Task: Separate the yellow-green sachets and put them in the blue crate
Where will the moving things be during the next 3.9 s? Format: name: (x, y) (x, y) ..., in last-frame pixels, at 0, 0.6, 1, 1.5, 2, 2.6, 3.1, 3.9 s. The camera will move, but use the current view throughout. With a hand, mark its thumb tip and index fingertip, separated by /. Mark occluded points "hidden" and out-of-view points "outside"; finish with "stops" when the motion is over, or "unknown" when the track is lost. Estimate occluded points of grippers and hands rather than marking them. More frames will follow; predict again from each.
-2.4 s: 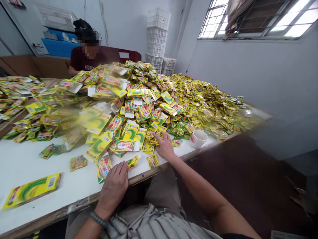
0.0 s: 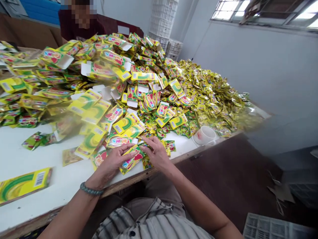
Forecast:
yellow-green carton with watermelon print: (132, 160) (130, 158) (131, 160) (130, 162) (130, 161) (85, 156) hidden hidden
left hand: (138, 152)/(138, 145) (137, 152)/(135, 144) (137, 152)/(136, 145) (137, 156)/(137, 146) (137, 156)/(136, 146) (91, 150)/(88, 144) (84, 132)/(79, 123) (155, 151)/(149, 148)
right hand: (143, 145)/(141, 137) (158, 143)/(166, 149) (158, 139)/(157, 136) (144, 145)/(140, 146) (140, 148)/(139, 141) (141, 141)/(141, 137) (157, 132)/(153, 126) (170, 146)/(172, 140)

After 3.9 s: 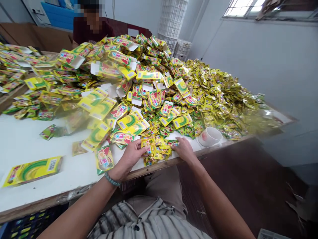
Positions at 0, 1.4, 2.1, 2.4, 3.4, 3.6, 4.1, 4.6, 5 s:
yellow-green carton with watermelon print: (123, 138) (128, 140) (125, 157) (127, 160) (124, 164) (119, 167) hidden hidden hidden
left hand: (155, 148)/(150, 145) (125, 143)/(129, 130) (128, 152)/(125, 150) (129, 155)/(129, 149) (129, 156)/(130, 148) (124, 158)/(126, 151) unknown
right hand: (173, 145)/(175, 139) (143, 145)/(148, 142) (143, 140)/(142, 139) (138, 139)/(135, 137) (134, 148)/(134, 138) (122, 156)/(125, 143) (137, 145)/(133, 137) (170, 131)/(166, 127) (166, 137)/(165, 131)

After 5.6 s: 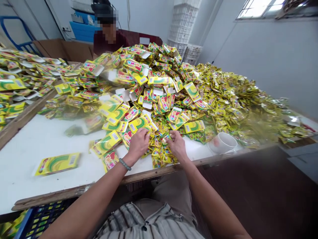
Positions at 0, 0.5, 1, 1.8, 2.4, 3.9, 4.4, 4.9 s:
yellow-green carton with watermelon print: (111, 160) (111, 160) (102, 175) (110, 161) (105, 175) hidden hidden hidden
small green sachet bunch: (166, 139) (144, 150) (139, 161) (128, 162) (136, 151) hidden hidden hidden
left hand: (149, 134)/(150, 137) (146, 152)/(144, 153) (118, 170)/(122, 153) (118, 151)/(111, 151) (117, 161)/(115, 161) unknown
right hand: (167, 137)/(169, 134) (145, 149)/(148, 142) (133, 162)/(139, 163) (122, 162)/(124, 162) (128, 151)/(130, 148) (147, 146)/(147, 144) (176, 134)/(174, 130) (172, 139)/(170, 136)

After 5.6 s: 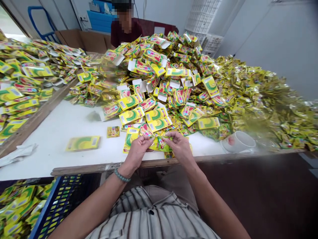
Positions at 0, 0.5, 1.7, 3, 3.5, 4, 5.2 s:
yellow-green carton with watermelon print: (130, 140) (130, 140) (131, 147) (141, 152) (121, 154) hidden hidden
small yellow-green sachet bunch: (160, 143) (153, 147) (153, 146) hidden hidden hidden hidden
left hand: (158, 139)/(153, 140) (156, 145)/(151, 142) (129, 141)/(121, 139) (144, 148)/(144, 144) (122, 143)/(121, 140) unknown
right hand: (162, 138)/(164, 137) (152, 145)/(151, 145) (150, 143)/(150, 141) (150, 142)/(149, 136) (145, 140)/(144, 134) (163, 123)/(167, 119) (169, 122)/(172, 117)

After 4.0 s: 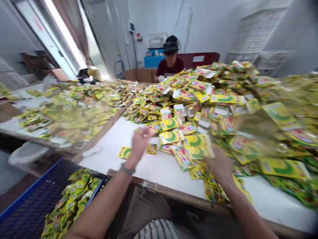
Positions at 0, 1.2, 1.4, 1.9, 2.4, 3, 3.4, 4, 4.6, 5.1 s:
yellow-green carton with watermelon print: (182, 157) (183, 158) (184, 164) (185, 180) (186, 182) (190, 181) (191, 182) (181, 184) (180, 182) (160, 178)
right hand: (203, 151)/(208, 146) (209, 150)/(213, 145) (214, 148)/(216, 145) (205, 163)/(200, 164) (204, 162)/(202, 159) (239, 172)/(232, 165) (238, 172)/(230, 164) (204, 172)/(206, 179) (190, 172)/(184, 166) (190, 166)/(191, 158)

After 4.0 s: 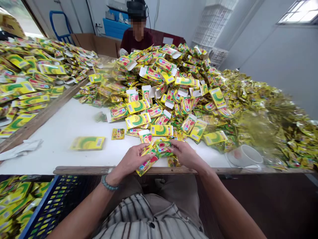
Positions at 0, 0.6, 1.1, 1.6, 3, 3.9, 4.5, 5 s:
yellow-green carton with watermelon print: (148, 161) (148, 160) (125, 161) hidden hidden hidden hidden hidden
yellow-green carton with watermelon print: (162, 130) (162, 130) (162, 130) (162, 130) (152, 145) stops
left hand: (156, 154)/(152, 144) (155, 152)/(152, 145) (130, 146)/(127, 142) (133, 127)/(128, 112) (158, 142)/(157, 133) (157, 140)/(155, 132) (158, 140)/(158, 134) (159, 142)/(161, 137)
right hand: (168, 147)/(170, 152) (156, 149)/(152, 145) (156, 144)/(157, 137) (167, 131)/(170, 124) (168, 132)/(166, 132) (177, 133)/(176, 134) (167, 134)/(166, 138) (162, 134)/(165, 133)

